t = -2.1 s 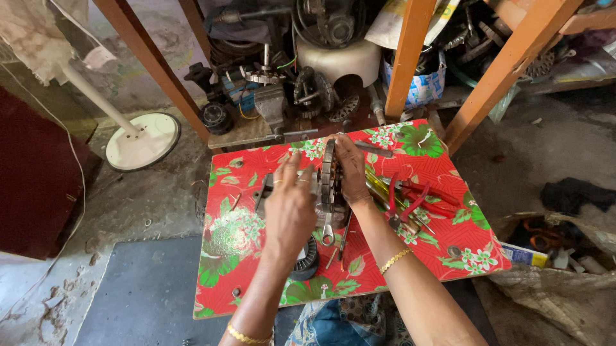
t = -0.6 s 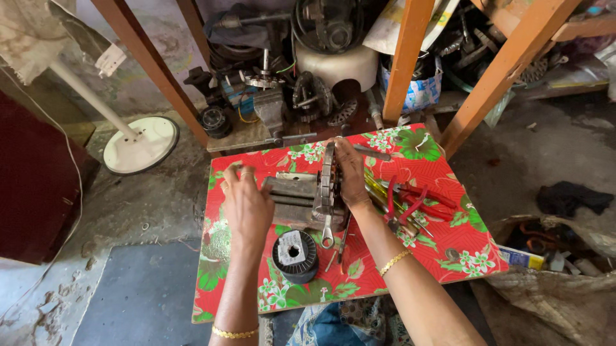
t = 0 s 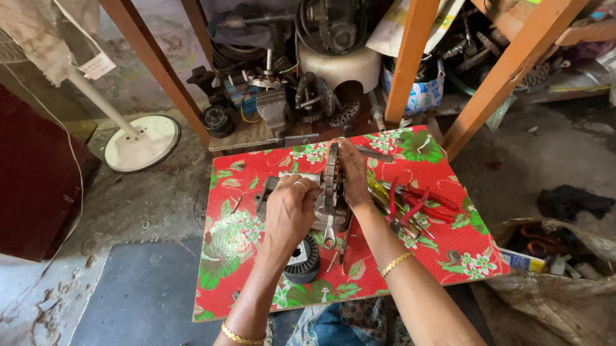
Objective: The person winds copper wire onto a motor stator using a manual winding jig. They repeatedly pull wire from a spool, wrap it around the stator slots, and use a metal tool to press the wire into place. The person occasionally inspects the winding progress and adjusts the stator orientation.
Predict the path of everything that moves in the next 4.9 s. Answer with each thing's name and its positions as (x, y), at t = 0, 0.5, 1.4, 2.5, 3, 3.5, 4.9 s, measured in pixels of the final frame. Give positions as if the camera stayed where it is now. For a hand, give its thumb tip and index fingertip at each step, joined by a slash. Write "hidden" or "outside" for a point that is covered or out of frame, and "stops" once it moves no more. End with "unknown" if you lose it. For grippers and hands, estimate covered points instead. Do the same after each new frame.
left hand: (315, 191)/(315, 188) (311, 154)/(318, 152) (314, 190)/(316, 186) (299, 193)/(297, 168) (317, 188)/(320, 183) (290, 164)/(288, 165) (317, 192)/(316, 180)

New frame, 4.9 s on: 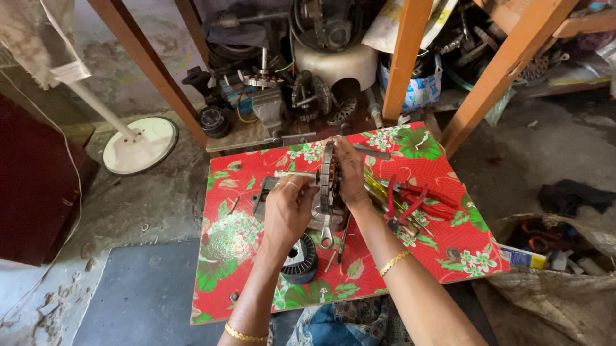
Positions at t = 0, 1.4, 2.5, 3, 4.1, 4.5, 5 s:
left hand: (312, 191)/(311, 179) (254, 155)/(258, 160) (311, 183)/(308, 184) (318, 196)/(324, 190) (272, 149)/(278, 153) (254, 176)/(220, 165) (310, 190)/(313, 184)

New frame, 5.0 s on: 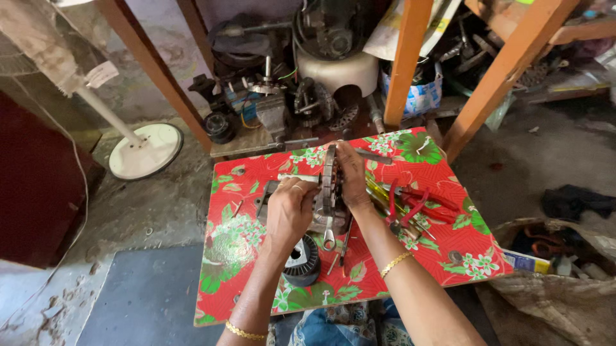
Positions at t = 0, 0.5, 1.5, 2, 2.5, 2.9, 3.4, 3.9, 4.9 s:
left hand: (312, 192)/(315, 185) (329, 183)/(331, 180) (312, 189)/(315, 170) (313, 187)/(312, 184) (307, 160)/(307, 156) (325, 158)/(324, 157) (300, 155)/(296, 158) (259, 144)/(254, 150) (318, 185)/(315, 184)

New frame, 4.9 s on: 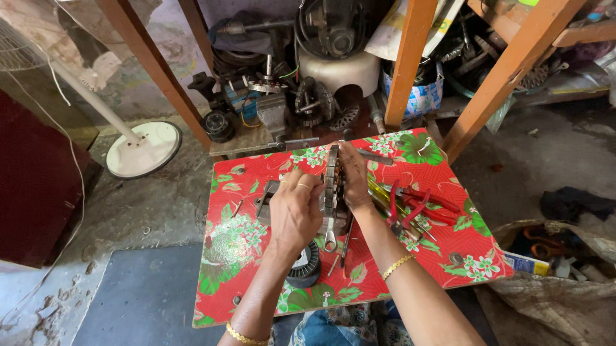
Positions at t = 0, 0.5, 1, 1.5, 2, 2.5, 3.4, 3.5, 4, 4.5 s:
left hand: (320, 187)/(318, 187) (288, 138)/(285, 142) (272, 198)/(265, 181) (313, 191)/(313, 186) (326, 177)/(330, 176) (259, 177)/(255, 180) (314, 196)/(323, 192) (319, 198)/(327, 192) (323, 174)/(329, 172) (259, 156)/(256, 162)

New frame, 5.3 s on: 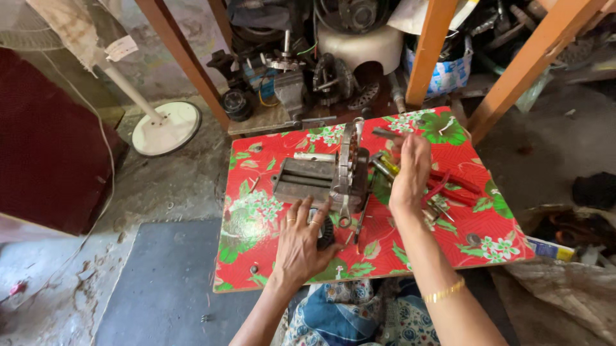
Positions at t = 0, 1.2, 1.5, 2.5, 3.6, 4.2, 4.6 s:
black spool of copper wire: (315, 233) (338, 204) (304, 180) (290, 222) (279, 259) (250, 290) (266, 253)
left hand: (339, 247)/(327, 201) (308, 191)/(306, 173) (273, 180)/(276, 158) (275, 214)/(273, 172) (262, 267)/(274, 223) (236, 299)/(255, 252) (259, 259)/(271, 219)
right hand: (412, 140)/(401, 136) (337, 237)/(334, 196) (360, 219)/(351, 217) (318, 243)/(318, 248) (321, 228)/(323, 239) (309, 216)/(307, 219) (314, 229)/(310, 226)

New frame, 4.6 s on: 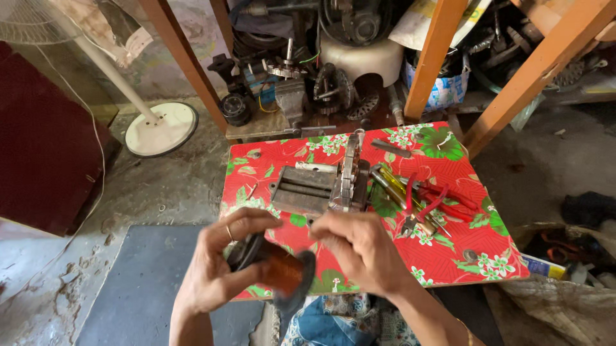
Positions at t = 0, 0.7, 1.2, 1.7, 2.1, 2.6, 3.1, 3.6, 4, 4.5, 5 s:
black spool of copper wire: (274, 269) (214, 275) (227, 261) (257, 230) (271, 222) stops
left hand: (262, 273)/(276, 231) (178, 260)/(199, 226) (226, 250)/(221, 210) (278, 224)/(264, 206) (299, 209)/(283, 195) (343, 196)/(342, 192) (346, 186)/(345, 183) (352, 147)/(340, 148) (297, 137)/(289, 144) (334, 187)/(343, 159) (329, 179)/(329, 178)
right hand: (318, 242)/(315, 239) (304, 248)/(299, 248) (286, 262)/(264, 256) (301, 264)/(303, 265) (371, 204)/(370, 193) (363, 175)/(360, 161) (370, 177)/(362, 183) (373, 178)/(362, 176) stops

